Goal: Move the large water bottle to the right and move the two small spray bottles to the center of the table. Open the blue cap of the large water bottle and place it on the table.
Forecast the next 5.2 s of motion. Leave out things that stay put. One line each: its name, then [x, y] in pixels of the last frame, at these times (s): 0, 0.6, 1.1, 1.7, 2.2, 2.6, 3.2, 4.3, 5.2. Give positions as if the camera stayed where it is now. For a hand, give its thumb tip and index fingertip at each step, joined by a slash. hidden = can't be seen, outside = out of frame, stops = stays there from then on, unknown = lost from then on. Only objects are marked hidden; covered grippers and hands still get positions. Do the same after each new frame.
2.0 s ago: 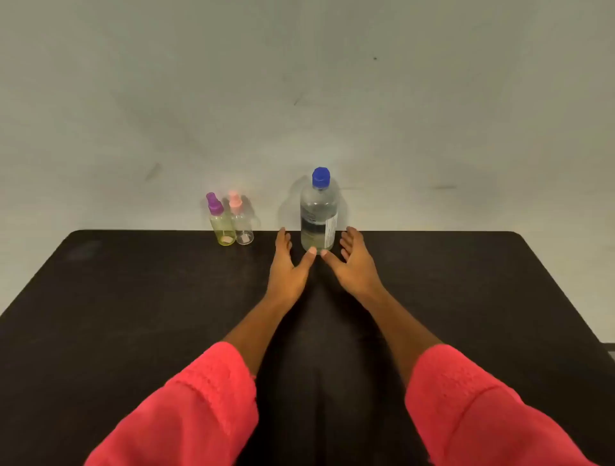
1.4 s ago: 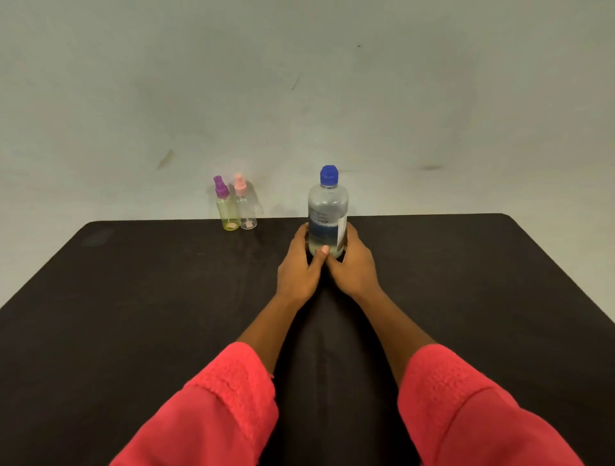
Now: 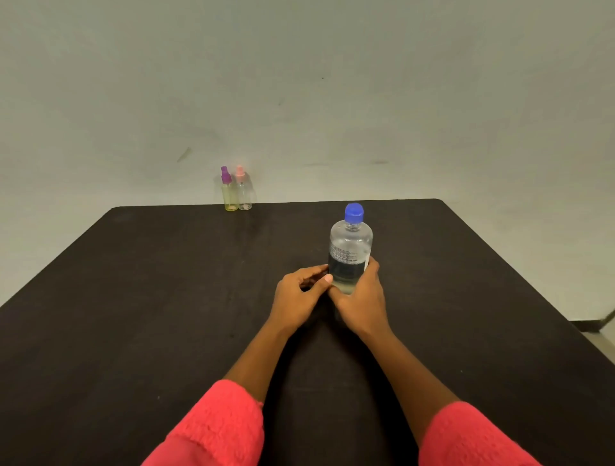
small clear spray bottle: [243, 196] [243, 196] [243, 196] [243, 196] [243, 192] [244, 200] [251, 247] [261, 286] [260, 286]
pink spray nozzle: [240, 174] [240, 174] [240, 174] [240, 174] [240, 173] [242, 182] [249, 222] [258, 257] [256, 256]
small yellowish spray bottle: [230, 197] [230, 197] [230, 197] [230, 197] [228, 193] [230, 200] [231, 245] [238, 288] [231, 289]
purple spray nozzle: [226, 175] [226, 175] [226, 175] [226, 175] [226, 176] [227, 182] [229, 223] [234, 260] [232, 260]
left hand: [329, 277]/[326, 263] [322, 282]/[317, 261] [235, 249]/[191, 235] [235, 210]/[208, 200] [235, 198]/[220, 187] [235, 203]/[227, 192] [236, 249]/[234, 230] [248, 299]/[229, 264] [371, 248]/[344, 219]
right hand: [325, 280]/[357, 252] [332, 288]/[379, 249] [262, 268]/[274, 248] [250, 215]/[261, 202] [242, 200]/[251, 188] [241, 204]/[248, 194] [244, 253]/[252, 238] [255, 299]/[282, 262] [338, 210]/[347, 206]

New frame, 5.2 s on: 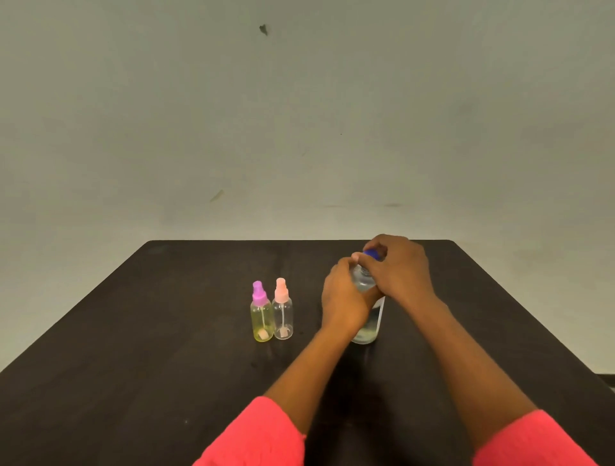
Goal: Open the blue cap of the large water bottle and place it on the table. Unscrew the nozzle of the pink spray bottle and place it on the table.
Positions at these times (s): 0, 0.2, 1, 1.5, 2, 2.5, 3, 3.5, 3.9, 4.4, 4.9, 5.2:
blue bottle cap: [371, 255] [370, 257] [368, 256] [415, 269] [416, 315] stops
small clear spray bottle: [283, 318] [283, 318] [283, 318] [283, 318] [283, 318] [282, 318] [280, 317] [280, 323] [276, 327] [281, 333] stops
pink spray nozzle: [281, 290] [281, 290] [281, 290] [281, 290] [281, 290] [280, 291] [280, 291] [286, 288] [285, 299] [294, 309] stops
left hand: [386, 286]/[360, 259] [387, 282]/[363, 262] [391, 277]/[361, 263] [387, 280]/[357, 260] [386, 278]/[355, 258] [320, 269]/[289, 232] [293, 329]/[235, 281] [304, 330]/[267, 305] [293, 327]/[273, 300] [293, 337]/[279, 310] [298, 338]/[283, 310] [298, 339]/[286, 312]
right hand: [355, 251]/[364, 248] [367, 262]/[352, 244] [355, 265]/[361, 256] [406, 269]/[418, 262] [410, 325]/[424, 309] [410, 224]/[421, 196] [278, 290]/[277, 276] [276, 288]/[287, 280] [286, 307]/[274, 296] [284, 315]/[286, 309] [285, 314]/[289, 311] [280, 307]/[297, 308]

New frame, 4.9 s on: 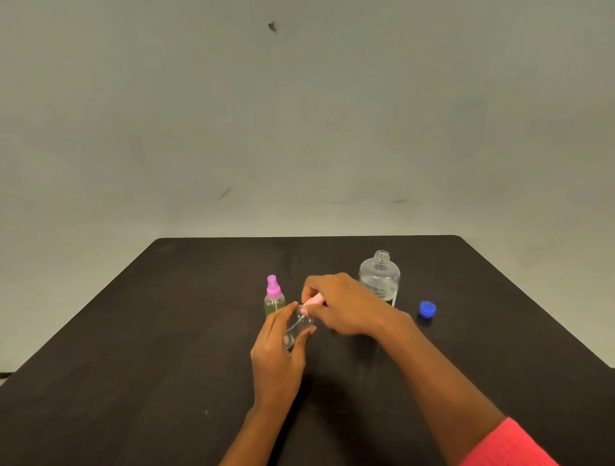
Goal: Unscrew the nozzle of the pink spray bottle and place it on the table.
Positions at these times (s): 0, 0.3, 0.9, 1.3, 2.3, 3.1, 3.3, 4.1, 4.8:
small clear spray bottle: [298, 326] [298, 327] [297, 326] [297, 327] [297, 325] [279, 324] [277, 321] [276, 321] [285, 321]
pink spray nozzle: [313, 303] [314, 298] [311, 301] [310, 303] [315, 293] [324, 283] [313, 310] stops
left hand: [313, 331]/[298, 303] [313, 331]/[302, 305] [312, 330]/[298, 302] [312, 331]/[298, 303] [313, 328]/[296, 300] [294, 317]/[275, 302] [292, 317]/[272, 302] [292, 316]/[271, 302] [299, 323]/[278, 303]
right hand: [301, 307]/[305, 303] [297, 300]/[312, 301] [303, 308]/[297, 301] [298, 315]/[295, 294] [319, 301]/[298, 295] [313, 280]/[322, 274] [304, 306]/[313, 299] [305, 324]/[315, 305] [314, 300]/[315, 289]

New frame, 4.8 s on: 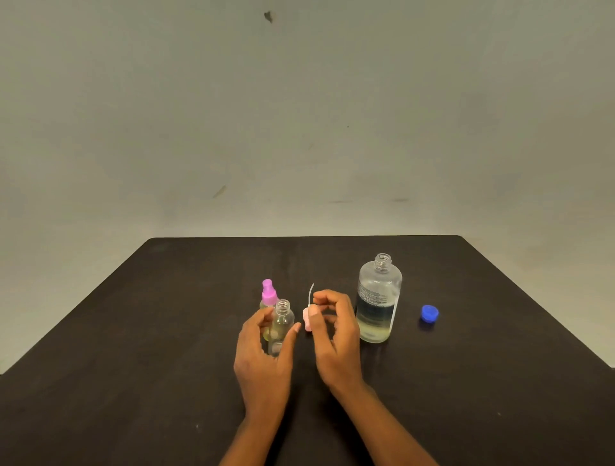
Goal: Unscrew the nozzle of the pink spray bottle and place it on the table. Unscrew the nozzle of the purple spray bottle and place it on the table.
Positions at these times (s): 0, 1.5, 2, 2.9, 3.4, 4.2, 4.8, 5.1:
small clear spray bottle: [281, 329] [287, 286] [288, 281] stops
small yellowish spray bottle: [267, 317] [265, 315] [267, 314] [278, 313] [277, 316] stops
purple spray nozzle: [269, 291] [268, 291] [276, 293] [292, 301] [295, 297] [293, 303] [297, 299] [300, 299]
left hand: [296, 329]/[274, 309] [277, 315]/[264, 294] [273, 322]/[266, 293] [279, 326]/[277, 295] [280, 327]/[280, 296] stops
right hand: [312, 306]/[313, 294] [287, 259]/[292, 249] [269, 296]/[275, 288] [275, 310]/[276, 290] [278, 295]/[288, 293] [287, 308]/[285, 297] [280, 300]/[294, 298] [279, 299]/[292, 294]

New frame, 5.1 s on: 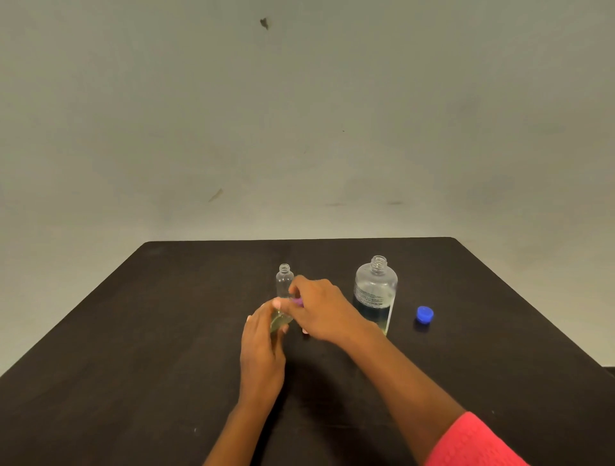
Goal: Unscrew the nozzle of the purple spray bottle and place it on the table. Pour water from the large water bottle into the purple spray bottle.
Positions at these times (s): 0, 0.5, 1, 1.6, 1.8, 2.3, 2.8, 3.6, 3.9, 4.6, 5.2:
large clear water bottle: [374, 300] [374, 300] [374, 300] [374, 300] [374, 300] [374, 300] [377, 300] [358, 303] [361, 305] [366, 303] [369, 303]
small yellowish spray bottle: [279, 320] [280, 318] [277, 314] [263, 318] [264, 318] [266, 319] [299, 316] [302, 319] stops
purple spray nozzle: [297, 302] [300, 302] [312, 294] [316, 319] [318, 323] [330, 327] stops
left hand: [279, 333]/[281, 300] [278, 335]/[282, 300] [278, 327]/[273, 297] [271, 322]/[258, 300] [272, 322]/[259, 300] [274, 323]/[261, 299] [300, 326]/[293, 295] [303, 327]/[297, 299] [307, 326]/[297, 297] [309, 327]/[300, 299] [313, 327]/[302, 298]
right hand: [276, 302]/[288, 297] [288, 305]/[292, 305] [306, 295]/[301, 288] [323, 326]/[317, 317] [317, 332]/[313, 319] [359, 305]/[414, 276] [350, 304]/[391, 276] [343, 321]/[364, 280] [346, 323]/[356, 280] [356, 322]/[359, 280] [359, 321]/[359, 280]

